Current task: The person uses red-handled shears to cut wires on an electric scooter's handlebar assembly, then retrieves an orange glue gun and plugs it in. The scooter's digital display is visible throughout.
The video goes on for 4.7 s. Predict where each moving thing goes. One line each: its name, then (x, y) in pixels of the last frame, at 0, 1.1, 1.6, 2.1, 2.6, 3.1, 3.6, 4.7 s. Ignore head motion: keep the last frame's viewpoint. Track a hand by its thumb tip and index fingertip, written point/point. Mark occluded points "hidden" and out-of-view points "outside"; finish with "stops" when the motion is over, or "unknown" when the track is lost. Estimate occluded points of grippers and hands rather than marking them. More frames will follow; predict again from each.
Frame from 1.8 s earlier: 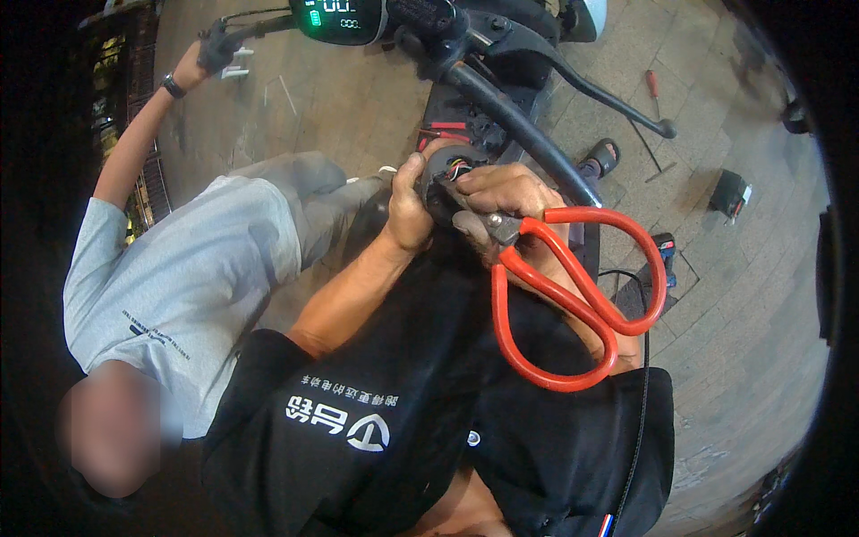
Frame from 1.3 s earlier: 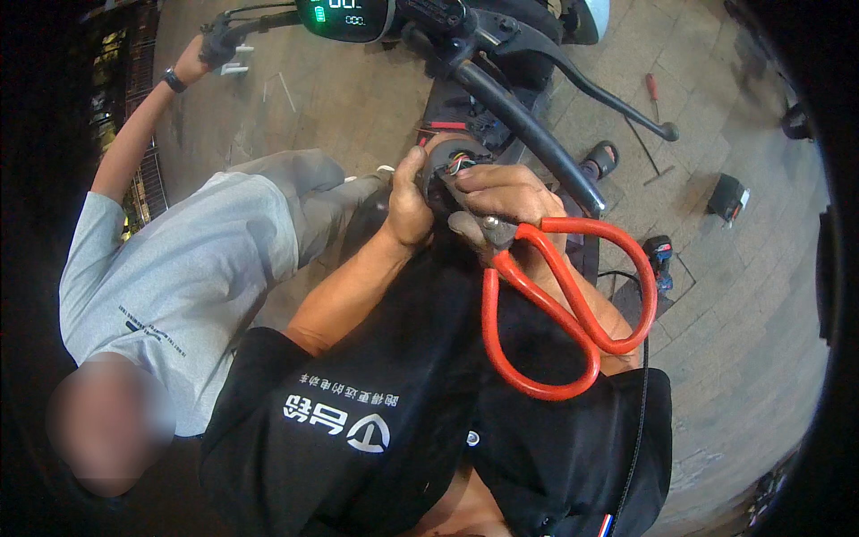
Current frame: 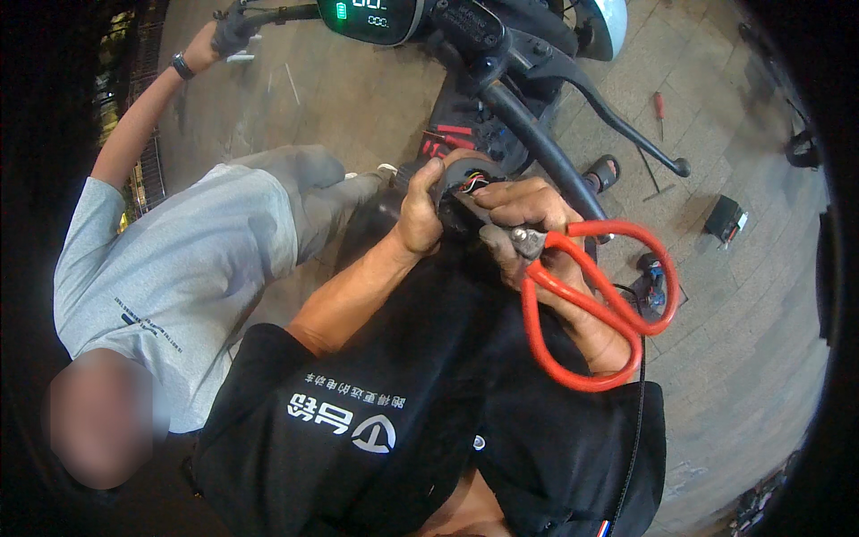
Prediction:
black throttle grip with wired switch housing: (464, 195) (475, 192) (494, 196) (497, 190) stops
left hand: (432, 158)/(485, 161) (445, 159)/(490, 161) (454, 174)/(503, 168) (455, 170)/(516, 177) (465, 160)/(514, 165) (465, 155)/(520, 167) (462, 155)/(514, 167) (459, 153)/(509, 163)
right hand: (475, 233)/(496, 214) (479, 232)/(501, 215) (496, 225)/(515, 213) (501, 217)/(515, 208) (504, 215)/(518, 207) (502, 219)/(517, 208) stops

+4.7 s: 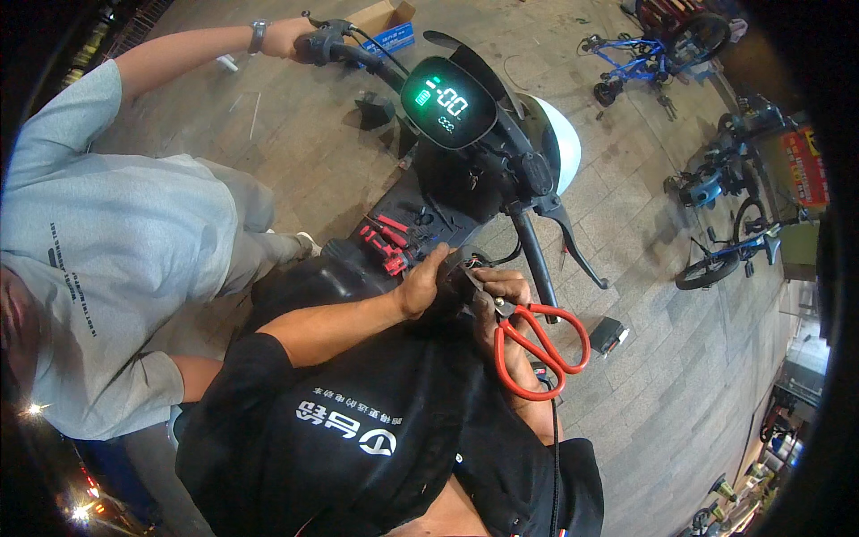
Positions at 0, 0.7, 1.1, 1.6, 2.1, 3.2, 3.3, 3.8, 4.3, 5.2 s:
red-handled shears: (525, 332) (525, 332) (525, 333) (522, 335) (522, 342) (518, 365) (506, 375) (521, 411) (535, 409) (539, 413)
black throttle grip with wired switch housing: (460, 274) (461, 274) (462, 274) (458, 275) (450, 277) (445, 298) (439, 300) (451, 330) (452, 324) (453, 312)
left hand: (441, 242)/(474, 260) (441, 242)/(473, 257) (441, 241)/(474, 256) (438, 242)/(473, 257) (436, 240)/(471, 261) (419, 254)/(462, 279) (407, 258)/(459, 282) (421, 303)/(463, 311) (422, 289)/(470, 312) (426, 271)/(473, 312)
right hand: (475, 292)/(489, 288) (477, 294)/(489, 289) (481, 294)/(491, 289) (471, 298)/(486, 291) (467, 303)/(487, 293) (463, 333)/(481, 323) (454, 338)/(474, 329) (475, 382)/(494, 374) (492, 379)/(510, 371) (505, 388)/(516, 371)

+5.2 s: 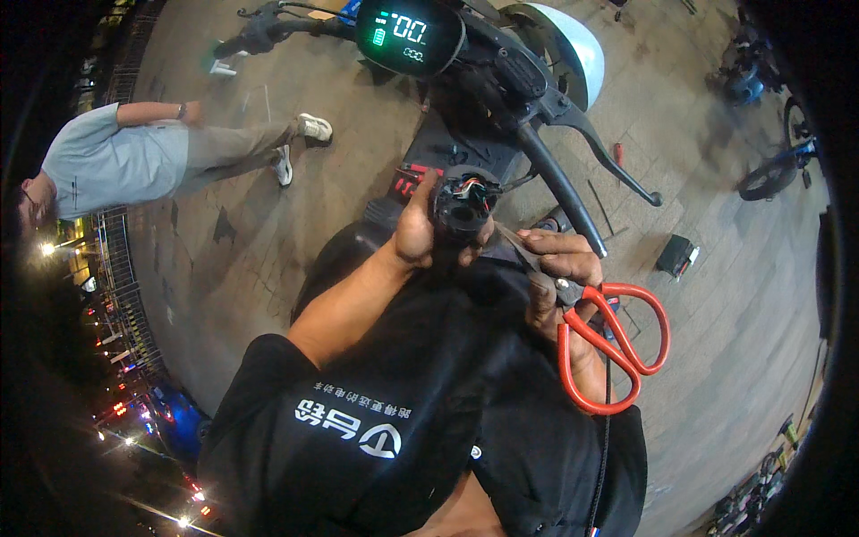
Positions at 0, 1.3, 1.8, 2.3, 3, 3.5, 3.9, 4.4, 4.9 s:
red-handled shears: (591, 320) (631, 261) (588, 266) (555, 320) (594, 316) (578, 336) (570, 341) (570, 337) (557, 331)
left hand: (420, 165)/(490, 203) (416, 171)/(488, 199) (420, 168)/(488, 201) (418, 170)/(488, 198) (408, 163)/(484, 197) (409, 164)/(484, 192) (406, 164)/(484, 192) (404, 166)/(481, 192) (446, 168)/(497, 189)
right hand: (534, 284)/(549, 262) (613, 225)/(619, 204) (599, 232)/(604, 211) (536, 298)/(552, 281) (548, 297)/(566, 280) (546, 306)/(563, 287) (543, 302)/(560, 285) (541, 296)/(558, 280) (555, 286)/(564, 283)

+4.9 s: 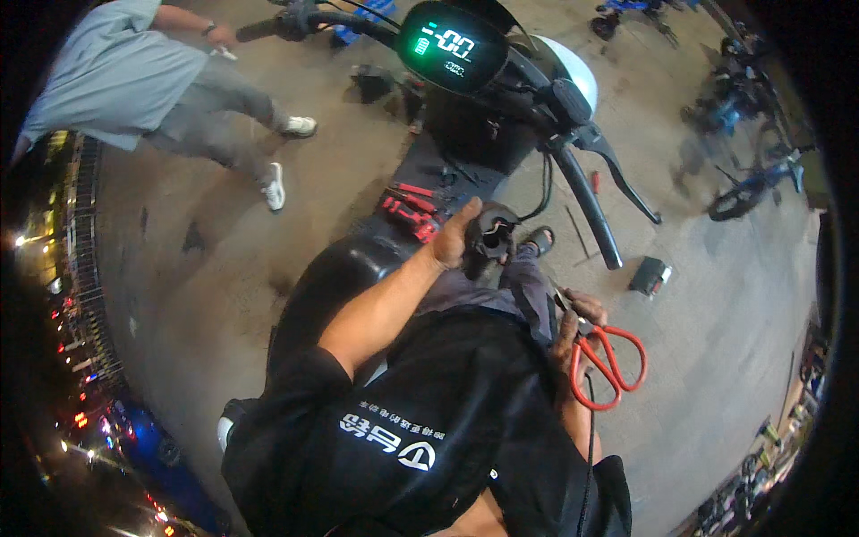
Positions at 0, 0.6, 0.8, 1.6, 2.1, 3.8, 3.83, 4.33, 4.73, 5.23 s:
red-handled shears: (597, 349) (555, 289) (532, 259) (449, 166) (446, 164) (446, 164) (446, 164) hidden hidden hidden
black throttle grip with wired switch housing: (490, 236) (482, 222) (482, 210) (529, 177) (531, 181) hidden hidden hidden hidden hidden
left hand: (468, 195)/(512, 218) (462, 198)/(504, 212) (456, 192)/(510, 196) (514, 147)/(536, 159) (528, 150)/(543, 153) (575, 254)/(577, 261) (583, 239)/(584, 247) (599, 29)/(594, 35) outside outside
right hand: (569, 310)/(577, 306) (538, 297)/(539, 296) (521, 266)/(525, 261) (477, 174)/(478, 165) (535, 265)/(533, 249) (724, 192)/(721, 186) (726, 181)/(723, 175) (672, 23)/(666, 18) outside outside

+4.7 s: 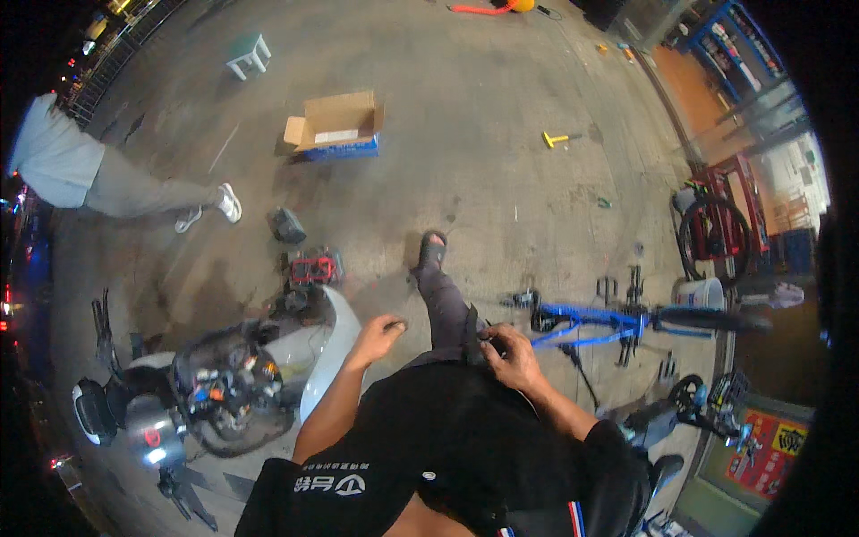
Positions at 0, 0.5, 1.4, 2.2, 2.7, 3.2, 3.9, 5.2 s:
left hand: (404, 325)/(405, 323) (384, 108)/(384, 115) (584, 33)/(579, 33) (693, 67)/(690, 69) (691, 65)/(689, 66) (682, 52)/(681, 53) (676, 29)/(677, 30) (730, 89)/(729, 87)
right hand: (484, 346)/(486, 335) (583, 80)/(581, 75) (635, 47)/(636, 49) (715, 83)/(715, 83) (736, 81)/(735, 81) (726, 59)/(726, 59) (704, 38)/(704, 39) (751, 115)/(750, 117)

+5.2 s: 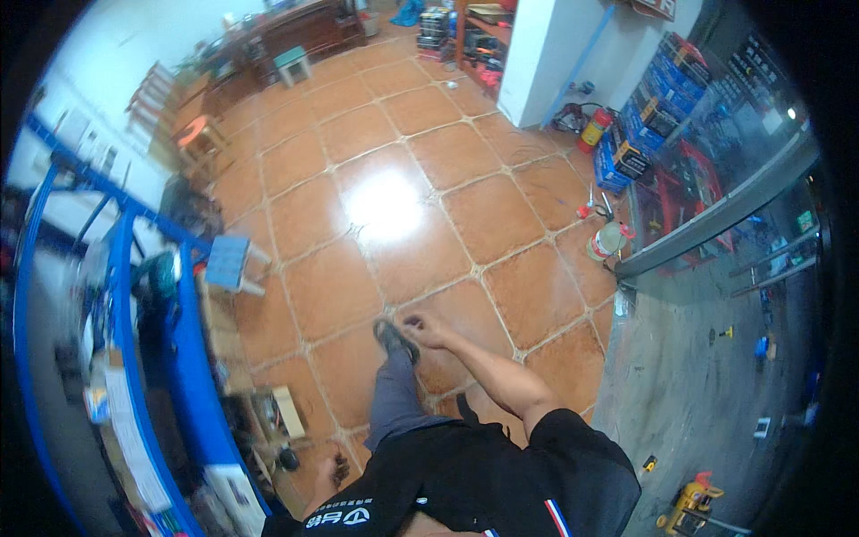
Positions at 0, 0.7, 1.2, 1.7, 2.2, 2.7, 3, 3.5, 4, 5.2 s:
orange glue gun: hidden (507, 51) (507, 51) (507, 51) (507, 51) (507, 51) (509, 50) (511, 55) (510, 43) outside
left hand: (339, 444)/(344, 450) (390, 100)/(393, 104) (371, 92)/(372, 93) (421, 19)/(423, 22) (431, 32)/(430, 36) (429, 33)/(429, 38) (417, 41)/(423, 43) (416, 41)/(423, 42) (426, 37)/(426, 40) outside/(414, 5)
right hand: (418, 330)/(417, 323) (504, 169)/(508, 177) (465, 62)/(467, 66) (468, 34)/(468, 37) (513, 63)/(516, 68) (502, 57)/(506, 62) (505, 54)/(504, 59) (507, 59)/(511, 62) (503, 47)/(508, 50) outside

